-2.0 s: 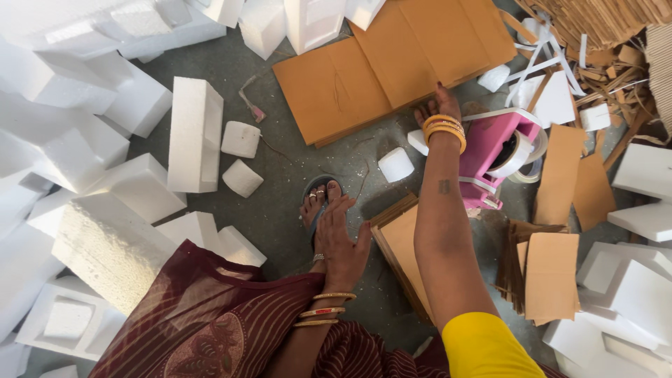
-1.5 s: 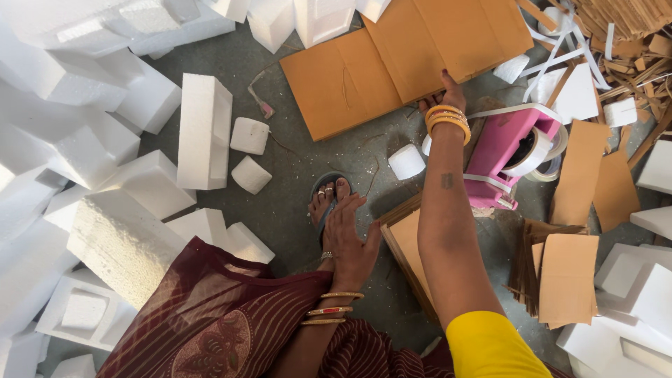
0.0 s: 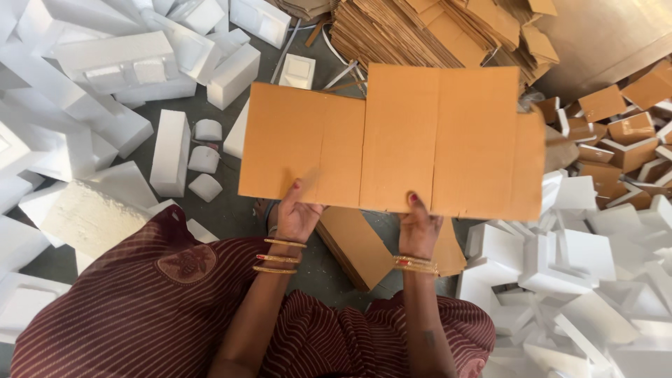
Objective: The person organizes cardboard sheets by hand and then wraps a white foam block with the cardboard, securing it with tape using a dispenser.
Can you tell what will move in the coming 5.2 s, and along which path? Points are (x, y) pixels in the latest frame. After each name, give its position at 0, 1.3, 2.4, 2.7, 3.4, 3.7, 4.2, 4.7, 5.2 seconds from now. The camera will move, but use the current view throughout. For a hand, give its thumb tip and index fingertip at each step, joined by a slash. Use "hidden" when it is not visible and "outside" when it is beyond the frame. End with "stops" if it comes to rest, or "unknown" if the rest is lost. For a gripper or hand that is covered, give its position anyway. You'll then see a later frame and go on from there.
bunch of brown cardboard sheets: (397, 142) (420, 222) (449, 231) (445, 239) (434, 227) (459, 220) (422, 215) (387, 221) (393, 215)
small rectangular cardboard pieces: hidden hidden hidden hidden (354, 192) (318, 175) (299, 178) (316, 209) (295, 198)
left hand: (295, 187)/(306, 182) (359, 230)/(358, 225) (356, 253)/(349, 218) (351, 263)/(352, 227) (345, 224)/(354, 221) (290, 212)/(304, 205) (292, 210)/(294, 201) (333, 241)/(336, 237) (282, 222)/(284, 216)
right hand: (413, 197)/(428, 192) (419, 259)/(421, 252) (405, 259)/(399, 252) (390, 265)/(386, 261) (416, 255)/(416, 245) (421, 259)/(423, 243) (407, 250)/(401, 244) (364, 255)/(360, 247) (382, 249)/(375, 246)

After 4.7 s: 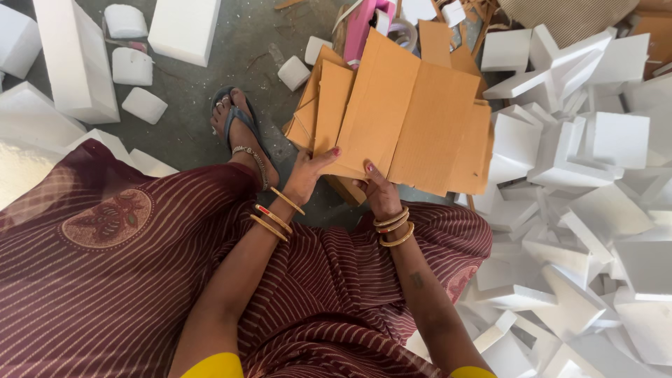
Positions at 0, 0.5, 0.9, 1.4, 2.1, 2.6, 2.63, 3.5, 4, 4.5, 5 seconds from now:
bunch of brown cardboard sheets: (399, 121) (408, 112) (439, 116) (449, 114) (456, 114) (371, 118) (371, 118) (358, 121) (379, 116) (364, 107) (327, 129)
small rectangular cardboard pieces: (310, 110) (287, 92) (301, 96) (308, 97) (328, 133) hidden hidden hidden hidden hidden hidden
wide creased cardboard sheet: hidden hidden hidden hidden hidden hidden hidden (354, 110) (368, 109) (372, 106) (289, 143)
left hand: (333, 150)/(337, 143) (269, 129)/(273, 121) (278, 137)/(281, 129) (289, 142)/(285, 128) (304, 177)/(315, 160) (306, 148)/(305, 137) (306, 149)/(305, 139) (295, 140)/(302, 137) (281, 142)/(282, 115) (272, 125)/(273, 113) (283, 158)/(300, 147)
right hand: (371, 164)/(366, 154) (393, 155)/(385, 152) (423, 150)/(415, 144) (428, 148)/(422, 139) (428, 144)/(420, 138) (348, 169)/(345, 165) (348, 171)/(345, 164) (398, 152)/(384, 145) (413, 157)/(404, 155) (406, 164)/(397, 152) (350, 161)/(345, 157)

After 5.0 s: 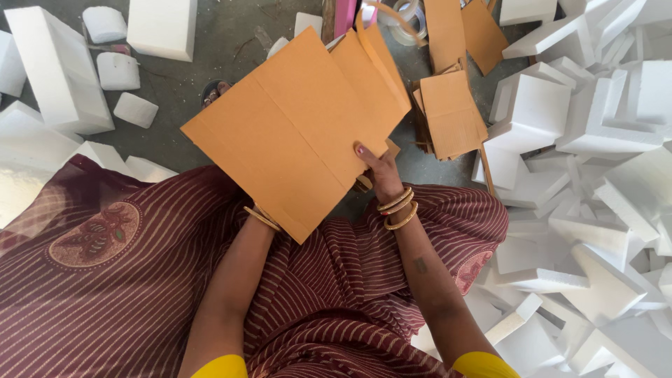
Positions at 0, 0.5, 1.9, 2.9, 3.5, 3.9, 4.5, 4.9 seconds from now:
bunch of brown cardboard sheets: (331, 110) (335, 121) (330, 113) (330, 124) (342, 112) (308, 118) (337, 98) (325, 68)
wide creased cardboard sheet: (286, 134) (289, 141) (445, 95) stops
long thin cardboard strip: (380, 58) (375, 71) (373, 70) hidden hidden (327, 34) outside outside
left hand: (283, 148)/(303, 133) (264, 141)/(298, 124) (276, 132)/(275, 124) (264, 125)/(276, 118) (304, 137)/(302, 129) (291, 141)/(291, 130) (292, 145)/(291, 131) (283, 111)/(283, 96)
right hand: (359, 146)/(354, 138) (356, 159)/(394, 133) (415, 136)/(411, 132) (383, 140)/(386, 131) (395, 135)/(401, 126) (333, 181)/(333, 142) (413, 126)/(400, 118) (373, 112)/(380, 99)

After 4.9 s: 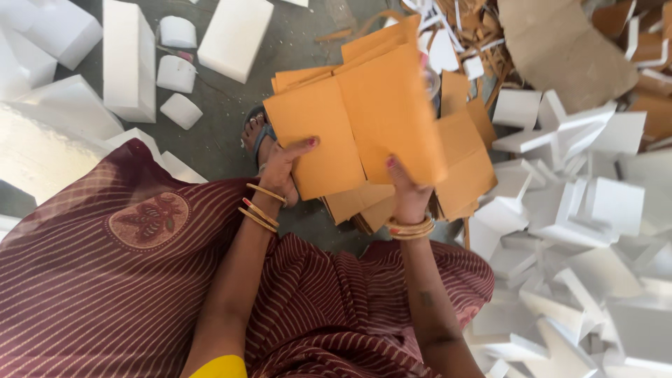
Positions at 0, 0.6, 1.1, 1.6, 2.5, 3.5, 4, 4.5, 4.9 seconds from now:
bunch of brown cardboard sheets: (355, 118) (362, 104) (352, 95) (324, 115) (314, 120) (312, 145) (329, 158) (332, 145) (263, 122)
small rectangular cardboard pieces: (355, 200) (355, 200) (355, 200) (355, 200) (355, 200) (355, 200) (374, 175) hidden hidden
long thin cardboard strip: (362, 26) hidden hidden (334, 39) (353, 84) hidden hidden hidden hidden
left hand: (312, 144)/(313, 133) (314, 149)/(316, 135) (301, 121)/(311, 116) (321, 133)/(320, 127) (312, 136)/(305, 123) (309, 149)/(305, 140) (313, 166)/(315, 155) (318, 152)/(317, 126) (234, 113)/(224, 97)
right hand: (388, 159)/(395, 150) (446, 92)/(456, 70) (406, 120)/(410, 105) (337, 162)/(337, 167) (349, 111)/(352, 106) (378, 192)/(397, 177) (387, 171)/(393, 168) (398, 122)/(380, 105) (353, 163)/(367, 150)

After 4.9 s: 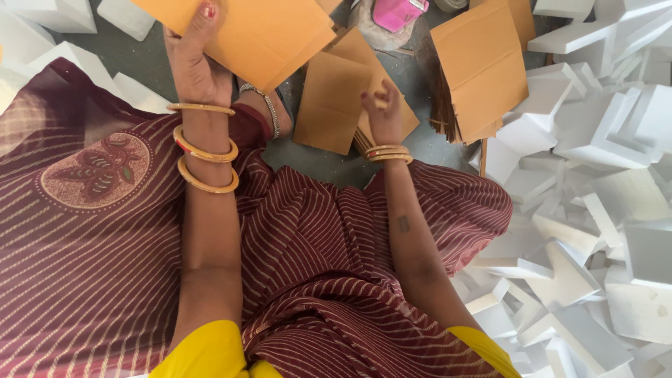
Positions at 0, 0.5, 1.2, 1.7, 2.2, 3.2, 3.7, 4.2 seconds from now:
bunch of brown cardboard sheets: (252, 31) (336, 54) (378, 98) (382, 94) (394, 46) (351, 39) (351, 62) (363, 60)
left hand: (210, 16)/outside (316, 73)/(314, 49) (366, 108)/(361, 60) (365, 105)/(356, 54) (370, 85)/(356, 53) (327, 55)/(330, 35) (341, 67)/(337, 48) (337, 56)/(348, 37)
right hand: (364, 92)/(382, 76) (439, 53)/(429, 53) (372, 116)/(394, 85) (371, 110)/(384, 89) (399, 93)/(404, 76) (400, 109)/(426, 76) (358, 98)/(419, 37) (338, 127)/(407, 42)

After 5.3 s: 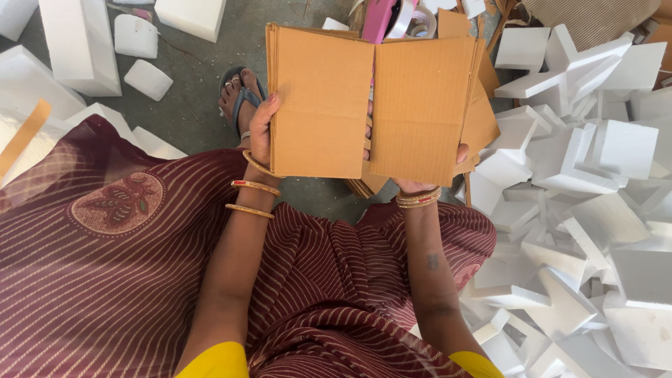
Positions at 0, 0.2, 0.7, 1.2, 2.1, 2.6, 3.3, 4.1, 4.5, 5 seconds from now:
bunch of brown cardboard sheets: (373, 105) (373, 103) (377, 110) (378, 128) (372, 118) (357, 144) (343, 138) (319, 123) (301, 129) (251, 98)
left hand: (273, 93)/(297, 90) (272, 97)/(297, 92) (302, 107)/(311, 108) (342, 122)/(350, 116) (352, 141)/(350, 106) (327, 143)/(324, 122) (307, 132)/(299, 108) (314, 138)/(309, 124) (300, 147)/(284, 134) (261, 124)/(237, 116)
right hand: (465, 151)/(413, 97) (470, 147)/(406, 96) (482, 150)/(441, 111) (436, 140)/(418, 136) (374, 142)/(383, 120) (354, 150)/(360, 130) (355, 155)/(375, 133) (333, 156)/(344, 133) (347, 160)/(344, 148) (408, 156)/(448, 133)

